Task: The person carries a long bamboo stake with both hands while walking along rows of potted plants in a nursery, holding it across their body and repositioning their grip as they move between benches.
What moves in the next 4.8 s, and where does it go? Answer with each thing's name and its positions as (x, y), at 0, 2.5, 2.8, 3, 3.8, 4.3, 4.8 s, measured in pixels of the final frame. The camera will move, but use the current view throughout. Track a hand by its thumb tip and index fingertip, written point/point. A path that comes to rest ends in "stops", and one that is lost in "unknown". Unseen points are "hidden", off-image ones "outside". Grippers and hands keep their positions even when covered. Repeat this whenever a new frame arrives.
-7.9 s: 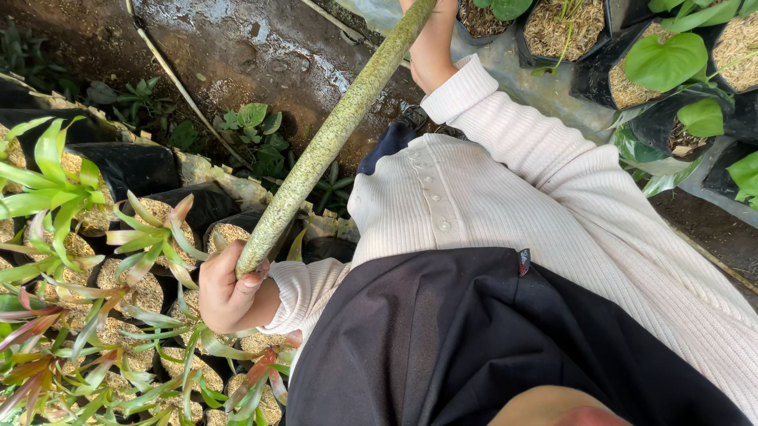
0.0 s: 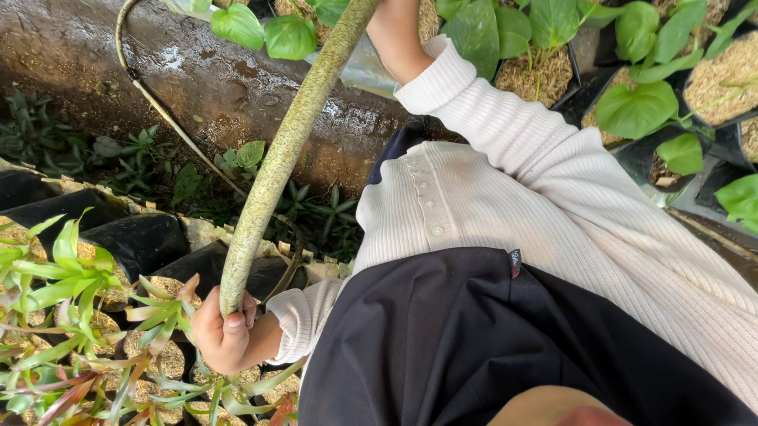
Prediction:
speckled green hose-like pole: (290, 140) (322, 155) (323, 155) (320, 166) (322, 247) (325, 236) (410, 218)
left hand: (233, 321)/(247, 304) (253, 292)/(259, 277) (249, 300)/(257, 283) (241, 318)/(252, 299) (237, 405)/(244, 366) (244, 393)/(248, 363) (270, 321)/(274, 299)

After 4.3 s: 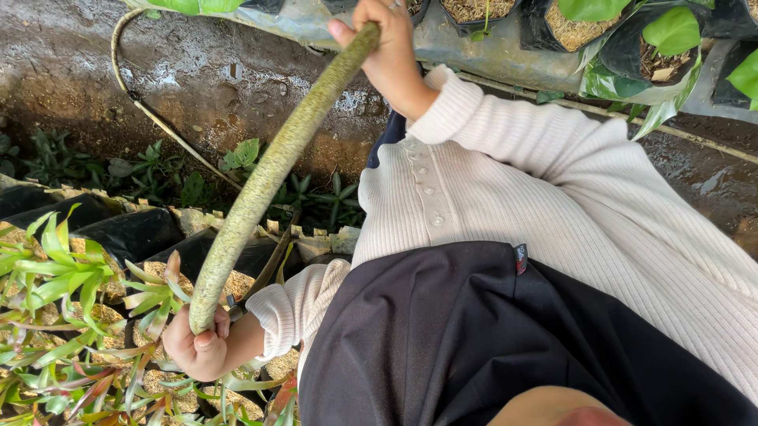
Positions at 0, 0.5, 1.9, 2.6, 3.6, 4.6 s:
speckled green hose-like pole: (270, 173) (360, 142) (368, 121) (391, 138) (361, 137) (377, 137)
left hand: (202, 342)/(216, 320) (223, 267)/(236, 252) (238, 253)/(243, 247) (262, 265)/(266, 253) (242, 263)/(249, 252) (247, 252)/(253, 240)
right hand: (330, 27)/(369, 36) (469, 31)/(496, 59) (480, 2)/(505, 33) (501, 13)/(525, 43) (464, 23)/(492, 47) (499, 31)/(523, 60)

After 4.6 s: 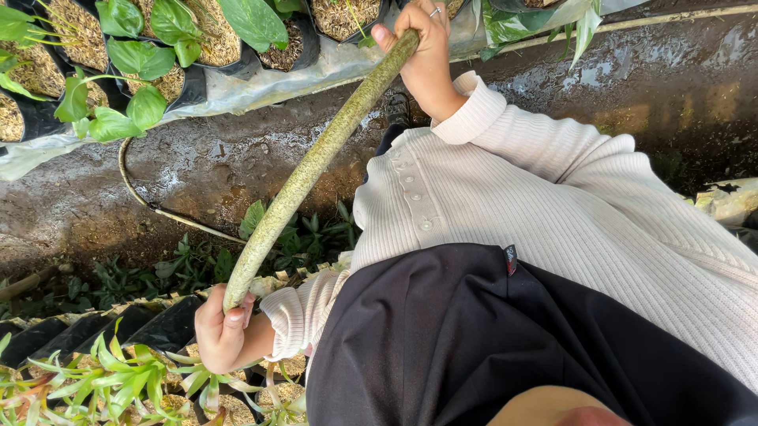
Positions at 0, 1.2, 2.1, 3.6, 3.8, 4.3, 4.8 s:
speckled green hose-like pole: (308, 169) (281, 166) (315, 174) (324, 140) (332, 120) (334, 126) (339, 97)
left hand: (237, 311)/(247, 298) (224, 336)/(236, 320) (232, 332)/(244, 315) (227, 309)/(240, 295) (221, 286)/(236, 273) (218, 280)/(232, 268) (230, 266)/(242, 257)
right hand: (373, 30)/(408, 43) (320, 18)/(361, 28) (368, 26)/(412, 34) outside outside outside outside

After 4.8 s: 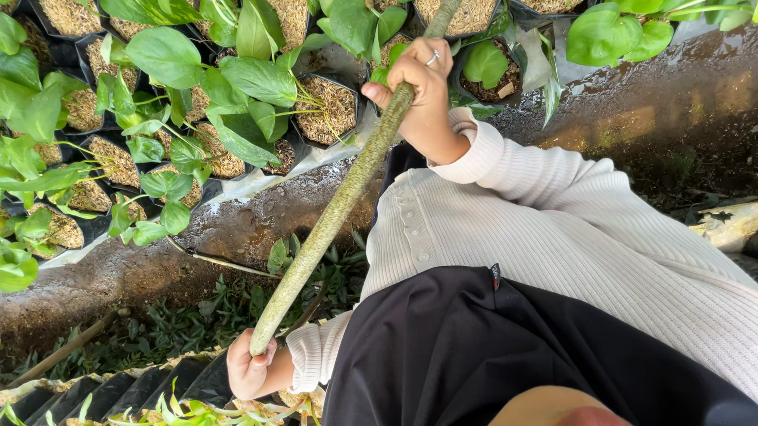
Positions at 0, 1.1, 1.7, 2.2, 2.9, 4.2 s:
speckled green hose-like pole: (333, 219) (337, 238) (317, 255) (305, 266) (299, 252) (346, 247)
left hand: (262, 361)/(271, 344) (271, 375)/(279, 354) (276, 396)/(282, 375) (283, 408)/(290, 387) (276, 401)/(282, 380) (327, 416)/(325, 388)
right hand: (360, 91)/(400, 94) (371, 119)/(406, 122) (327, 137)/(364, 130) (296, 146)/(333, 136) (284, 119)/(321, 111) (318, 103)/(352, 92)

